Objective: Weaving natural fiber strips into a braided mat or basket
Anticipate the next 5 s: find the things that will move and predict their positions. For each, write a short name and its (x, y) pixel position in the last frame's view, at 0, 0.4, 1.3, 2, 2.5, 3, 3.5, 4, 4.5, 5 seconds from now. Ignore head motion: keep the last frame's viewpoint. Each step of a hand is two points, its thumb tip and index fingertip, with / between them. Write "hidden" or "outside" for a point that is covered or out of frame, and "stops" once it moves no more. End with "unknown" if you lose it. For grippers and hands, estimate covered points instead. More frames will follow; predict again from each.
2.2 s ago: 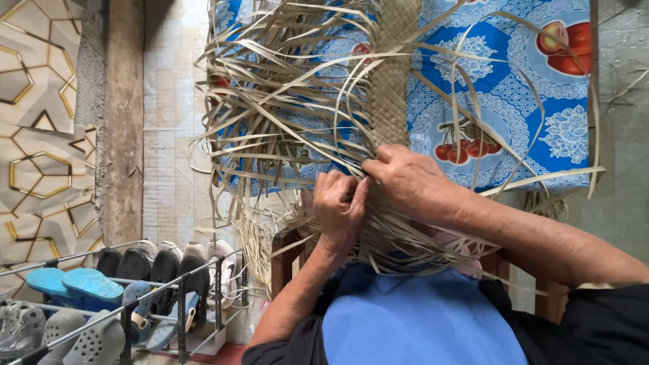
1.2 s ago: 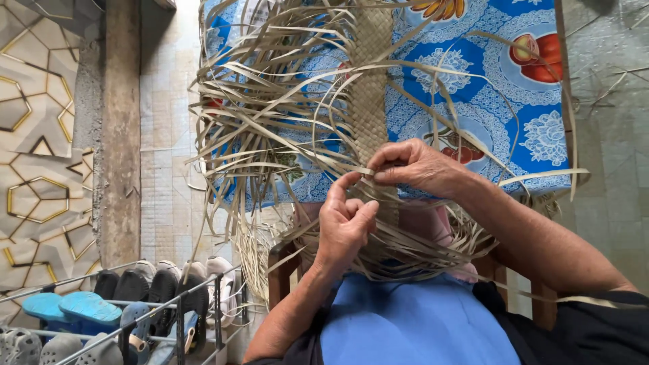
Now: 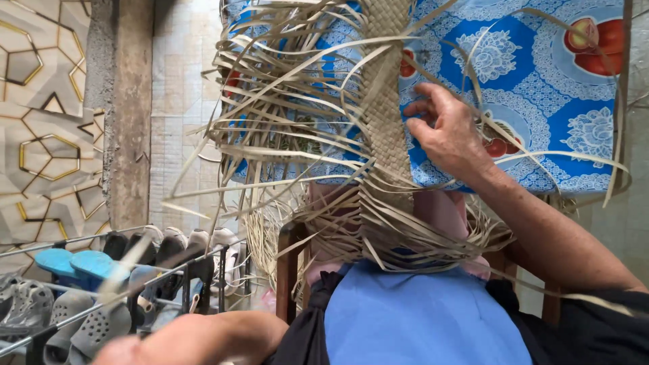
woven fiber band with loose strips: (385, 126) (381, 125) (402, 123) stops
left hand: (145, 286)/(172, 309) (368, 190)/(336, 193) (394, 178)/(391, 182) (373, 186)/(369, 190) (374, 190)/(372, 192) (375, 196)/(379, 192) (376, 190)/(376, 192) (381, 189)/(382, 188) (377, 182)/(379, 193) (384, 188)/(386, 189)
right hand: (412, 121)/(415, 86) (408, 125)/(409, 91) (415, 129)/(412, 112) (394, 144)/(400, 139) (392, 175)/(395, 161) (378, 176)/(402, 152) (382, 173)/(396, 158) (383, 176)/(379, 165) (385, 215)/(387, 214) (401, 208)/(404, 211)

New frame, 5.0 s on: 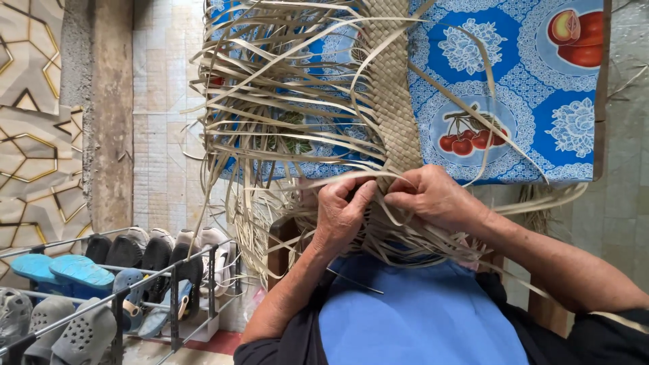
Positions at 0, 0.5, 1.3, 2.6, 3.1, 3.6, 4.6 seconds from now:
woven fiber band with loose strips: (396, 114) (395, 114) (390, 111) (385, 113) stops
left hand: (375, 181)/(376, 182) (373, 179)/(376, 179) (375, 176)/(369, 182) (370, 174)/(367, 184) (367, 170)/(364, 178) (364, 171)/(364, 179) (374, 169)/(368, 180)
right hand: (392, 201)/(395, 204) (391, 199)/(391, 198) (378, 188)/(363, 191) (397, 185)/(402, 187) (389, 181)/(375, 180) (371, 157)/(370, 158) (401, 158)/(411, 161)

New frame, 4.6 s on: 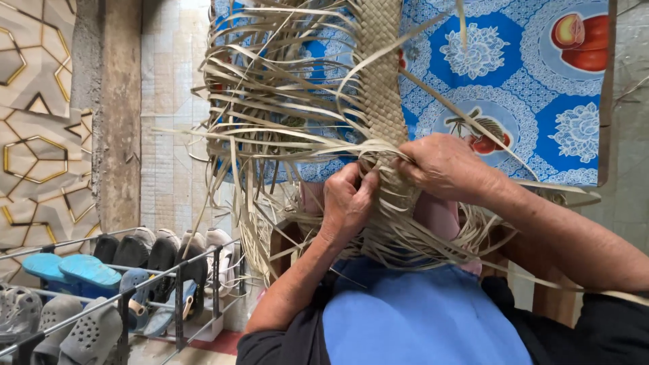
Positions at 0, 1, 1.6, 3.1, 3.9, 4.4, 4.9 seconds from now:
left hand: (374, 174)/(369, 185) (371, 170)/(361, 186) (373, 168)/(365, 182) (378, 171)/(376, 170) (266, 89)/(255, 96) (374, 180)/(356, 191) (362, 181)/(356, 197)
right hand: (401, 164)/(412, 167) (376, 156)/(381, 162) (390, 184)/(391, 181) (419, 215)/(423, 211) (457, 203)/(456, 231) (422, 139)/(413, 121) (406, 163)/(397, 153)

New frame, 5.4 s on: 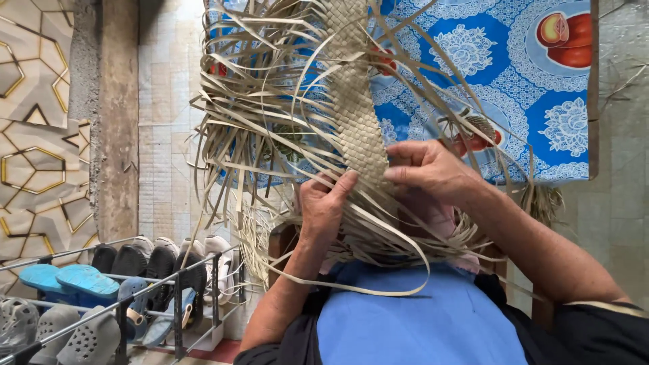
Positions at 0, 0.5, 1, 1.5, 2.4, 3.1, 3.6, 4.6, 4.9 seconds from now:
woven fiber band with loose strips: (356, 116) (353, 131) (368, 132) (373, 119) (361, 117) (358, 122) (360, 122) stops
left hand: (352, 172)/(348, 189) (353, 185)/(350, 195) (375, 201)/(371, 193) (371, 181)/(368, 175) (338, 158)/(334, 172) (309, 257)/(318, 243) (199, 213)/(141, 217) (357, 176)/(348, 180) (368, 192)/(353, 194)
right hand: (386, 177)/(372, 159) (381, 202)/(384, 204) (366, 198)/(375, 184) (376, 168)/(389, 156) (366, 179)/(364, 173) (361, 178)/(358, 179) (403, 134)/(398, 112) (396, 123)/(399, 101) (361, 149)/(372, 146)

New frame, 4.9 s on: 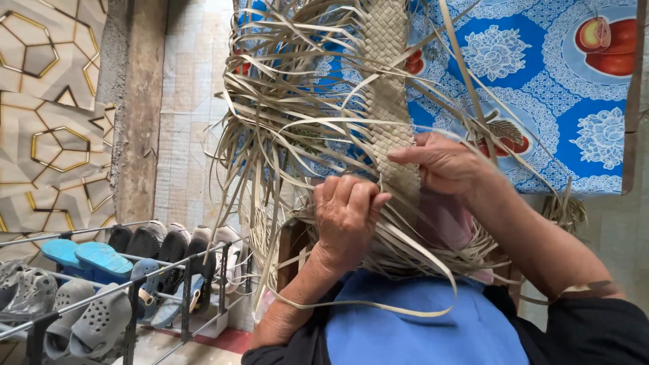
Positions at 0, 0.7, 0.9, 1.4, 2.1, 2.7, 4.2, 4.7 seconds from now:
woven fiber band with loose strips: (388, 122) (400, 122) stops
left hand: (389, 195)/(373, 196) (364, 189)/(363, 190) (370, 193)/(368, 192) (371, 197)/(368, 196) (372, 195)/(370, 197) (368, 193)/(371, 194) (374, 183)/(376, 185) (376, 187)/(377, 182)
right hand: (383, 151)/(394, 149) (387, 143)/(391, 136) (384, 141)/(395, 143) (394, 175)/(405, 167) (381, 181)/(391, 153) (378, 179)/(384, 147) (377, 222)/(387, 218) (390, 199)/(402, 198)

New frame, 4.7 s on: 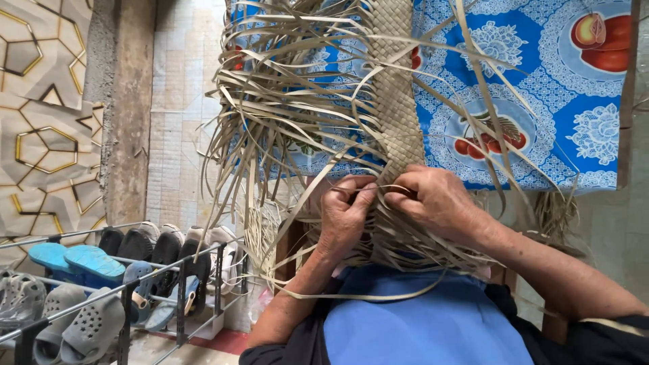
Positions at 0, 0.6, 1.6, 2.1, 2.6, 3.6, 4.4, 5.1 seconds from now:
woven fiber band with loose strips: (398, 119) (396, 118) (394, 116) (394, 114) (390, 110) (393, 114) (393, 113) (386, 109)
left hand: (374, 186)/(375, 181) (375, 182)/(375, 183) (374, 179)/(373, 182) (380, 174)/(377, 180) (375, 172)/(375, 180) (375, 169)/(373, 180) (379, 170)/(379, 171) (371, 166)/(374, 171)
right hand: (389, 197)/(401, 197) (393, 184)/(377, 181) (408, 191)/(404, 190) (395, 185)/(399, 198) (387, 159)/(380, 164) (400, 195)/(405, 191) (402, 177)/(400, 190) (387, 159)/(395, 160)

